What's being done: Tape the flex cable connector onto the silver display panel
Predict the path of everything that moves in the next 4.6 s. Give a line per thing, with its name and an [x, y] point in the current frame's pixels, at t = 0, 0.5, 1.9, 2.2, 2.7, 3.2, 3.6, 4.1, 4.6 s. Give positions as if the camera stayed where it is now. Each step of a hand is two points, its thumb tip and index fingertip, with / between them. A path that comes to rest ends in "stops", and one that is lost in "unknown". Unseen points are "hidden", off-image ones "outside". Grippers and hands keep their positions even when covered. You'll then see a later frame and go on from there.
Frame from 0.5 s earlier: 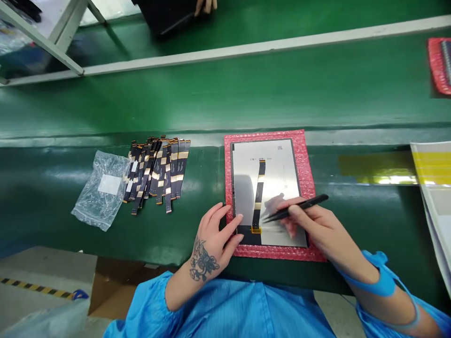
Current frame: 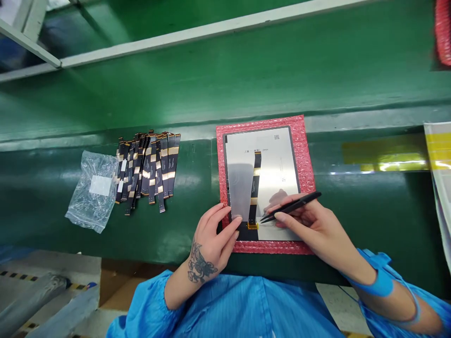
black tweezers: [290, 207] [288, 210] [288, 211] [289, 211] [288, 214] [287, 215] [284, 217] [312, 218] [313, 233]
small yellow tape piece: [253, 226] [253, 226] [253, 226] [253, 226] [253, 226] [253, 227] [253, 226] [263, 227] [258, 229]
left hand: [232, 230]/[242, 219] [232, 230]/[240, 219] [233, 231]/[243, 216] [241, 224]/[256, 214] [241, 225]/[256, 213] [240, 225]/[256, 213] [237, 227]/[256, 213] [233, 229]/[238, 219] [252, 234]/[251, 234]
right hand: [276, 212]/[272, 208] [271, 215]/[267, 213] [270, 215]/[269, 213] [271, 216]/[272, 212] [270, 219]/[268, 217] [269, 221]/[268, 219] [265, 224]/[265, 221] [298, 216]/[300, 215] [298, 227]/[303, 224]

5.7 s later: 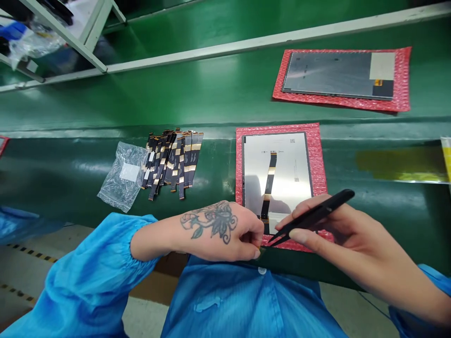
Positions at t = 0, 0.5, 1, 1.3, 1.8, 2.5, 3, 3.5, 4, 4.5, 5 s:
black tweezers: [312, 216] [300, 217] [366, 226] [313, 223] [311, 228] [311, 228] [311, 229] [311, 228] [311, 228] [310, 234] [326, 234]
small yellow tape piece: hidden hidden [286, 221] [267, 219] stops
left hand: [257, 254]/[252, 253] [259, 255]/[253, 256] [247, 192]/[247, 200] [251, 228]/[258, 223] [250, 227]/[256, 223] [250, 226]/[257, 223] [249, 226]/[256, 222] [249, 227]/[261, 220] [249, 228]/[260, 220] [249, 231]/[261, 220] [253, 231]/[264, 219]
right hand: [287, 226]/[284, 223] [279, 228]/[277, 226] [323, 220]/[330, 220] [296, 217]/[309, 218] [292, 221]/[307, 224] [293, 221]/[306, 225] [292, 222]/[305, 224] [293, 222]/[305, 223] [292, 222]/[302, 223] [289, 228]/[296, 224] [303, 225]/[310, 221]

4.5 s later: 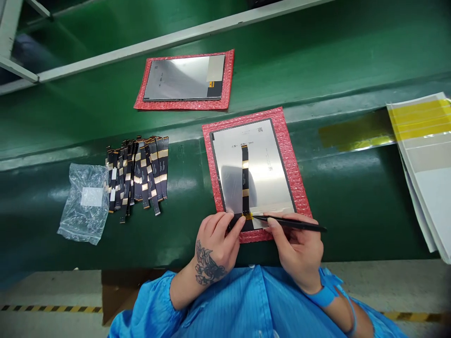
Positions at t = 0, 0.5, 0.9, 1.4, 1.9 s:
silver display panel with flex cable on red bubble wrap: [250, 175] [250, 175] [250, 175] [250, 175] [255, 183]
black tweezers: [290, 223] [305, 220] [303, 216] [305, 216] [326, 213]
left hand: [234, 232]/[243, 219] [237, 232]/[247, 217] [244, 230]/[253, 214] [243, 238]/[244, 218] [219, 229]/[210, 200]
right hand: [271, 221]/[277, 215] [282, 215]/[289, 210] [285, 212]/[294, 209] [287, 214]/[295, 209] [311, 207]/[320, 205]

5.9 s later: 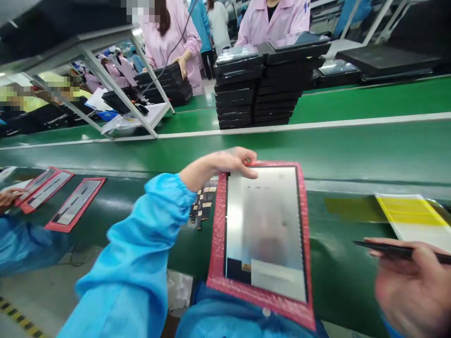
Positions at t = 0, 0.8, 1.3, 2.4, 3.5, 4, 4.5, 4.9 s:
silver display panel on red bubble wrap: [264, 232] [270, 224] [264, 218] stops
black tweezers: [398, 250] [296, 228] [290, 225] [280, 229] [262, 237] [260, 237] [260, 238] [256, 237]
black flex cable with gold bands: hidden hidden [196, 215] [275, 216] [261, 218] stops
left hand: [258, 178]/[247, 169] [196, 204]/[196, 207] [200, 226]/[196, 222] [265, 242]/[262, 251] [249, 254]/[258, 251] [248, 255]/[257, 251] [249, 257]/[257, 251] [250, 261]/[255, 249]
right hand: [404, 243]/[402, 245] [291, 225]/[294, 227] [284, 221]/[287, 221] [267, 233]/[272, 241] [260, 238]/[264, 245] [260, 238]/[264, 246] [260, 240]/[264, 247] [258, 240]/[260, 244]

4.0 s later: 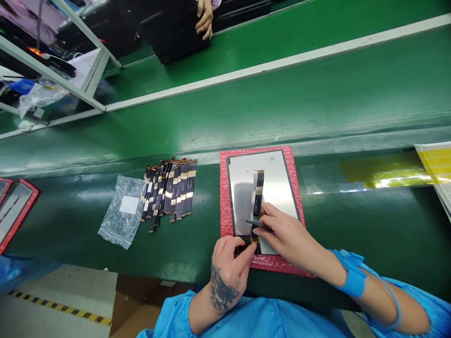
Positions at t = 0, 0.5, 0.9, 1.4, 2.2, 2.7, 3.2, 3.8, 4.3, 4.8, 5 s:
black tweezers: [258, 224] [258, 225] [253, 224] [340, 190] [415, 218] outside outside [423, 212] [399, 213] [393, 219] [394, 229]
clear sheet of yellow tape strips: [395, 169] [395, 169] [395, 169] [395, 169] [412, 182] [431, 197] [406, 208] stops
left hand: [245, 251]/[256, 244] [246, 253]/[255, 244] [248, 255]/[253, 240] [249, 254]/[255, 238] [239, 256]/[248, 242] [289, 246]/[304, 235] [316, 224]/[319, 191] [329, 245]/[330, 216] [330, 268]/[334, 224] [329, 258]/[329, 221] [331, 258]/[330, 221]
right hand: [258, 225]/[264, 234] [257, 226]/[263, 235] [256, 227]/[258, 232] [329, 190]/[334, 194] unknown

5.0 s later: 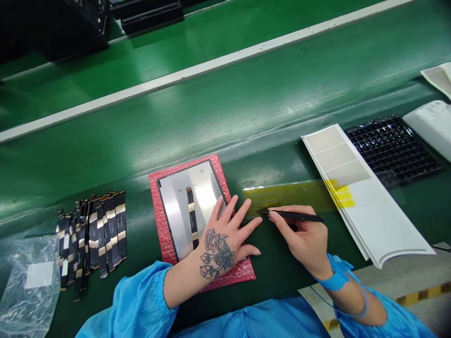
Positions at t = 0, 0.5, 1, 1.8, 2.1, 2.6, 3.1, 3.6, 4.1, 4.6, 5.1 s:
black tweezers: [294, 216] [290, 211] [325, 219] [237, 245] [226, 249] [221, 250] [221, 250] [221, 251] [222, 250] [222, 251] [228, 251]
small yellow tape piece: [262, 213] [260, 213] [276, 220] [206, 264] [197, 265] [194, 265] [194, 264] [194, 264] [198, 261] stops
left hand: [263, 254]/[260, 218] [262, 253]/[259, 218] [266, 257]/[260, 219] [173, 266]/[179, 268] [178, 268]/[185, 266] [182, 266]/[187, 264] [181, 267]/[187, 264] [182, 267]/[187, 264] [193, 282]/[198, 263] [195, 278]/[199, 260] [193, 278]/[199, 259]
right hand: [272, 213]/[275, 209] [270, 209]/[275, 208] [304, 217]/[307, 214] [223, 254]/[234, 239] [210, 257]/[223, 244] [206, 256]/[221, 246] [205, 257]/[220, 246] [206, 256]/[220, 248] [205, 256]/[220, 249] [207, 255]/[220, 248] [212, 252]/[223, 246]

